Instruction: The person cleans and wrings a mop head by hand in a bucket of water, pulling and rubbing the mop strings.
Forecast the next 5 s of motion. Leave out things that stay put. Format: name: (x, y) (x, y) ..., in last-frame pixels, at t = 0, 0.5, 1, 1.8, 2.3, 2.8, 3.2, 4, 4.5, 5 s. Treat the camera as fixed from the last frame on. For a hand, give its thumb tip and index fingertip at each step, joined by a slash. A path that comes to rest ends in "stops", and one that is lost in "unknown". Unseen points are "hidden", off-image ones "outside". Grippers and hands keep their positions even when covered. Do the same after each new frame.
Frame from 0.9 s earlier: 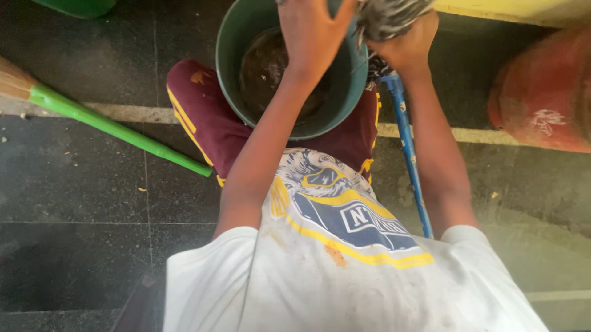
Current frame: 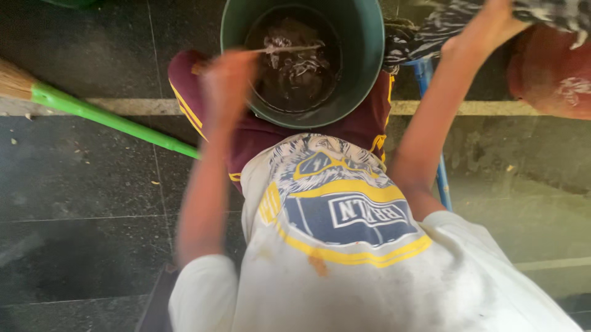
string mop with blue handle: (452, 32) (451, 27) (459, 24) (441, 37) (462, 68) (491, 108) (447, 98) (482, 126) (491, 140) (492, 150)
loose grey mop strand: (286, 49) (324, 67) (242, 37) outside outside outside outside hidden hidden hidden
left hand: (261, 60)/(260, 63) (304, 53)/(305, 44) (104, 8)/outside (127, 107)/(93, 103) (130, 2)/outside outside outside (587, 105)/(584, 106) outside (465, 68)/(495, 59)
right hand: outside (467, 0)/outside (459, 7)/outside (445, 11)/(491, 7) unknown

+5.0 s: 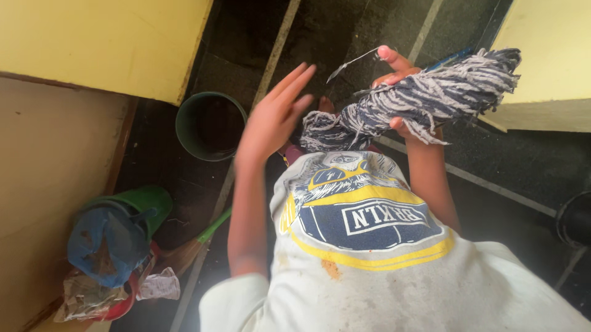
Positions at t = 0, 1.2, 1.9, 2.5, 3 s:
string mop with blue handle: (397, 103) (372, 93) (376, 58) outside outside
right hand: (388, 123)/(387, 79) (351, 103)/(358, 66) (361, 58)/(371, 23) outside outside

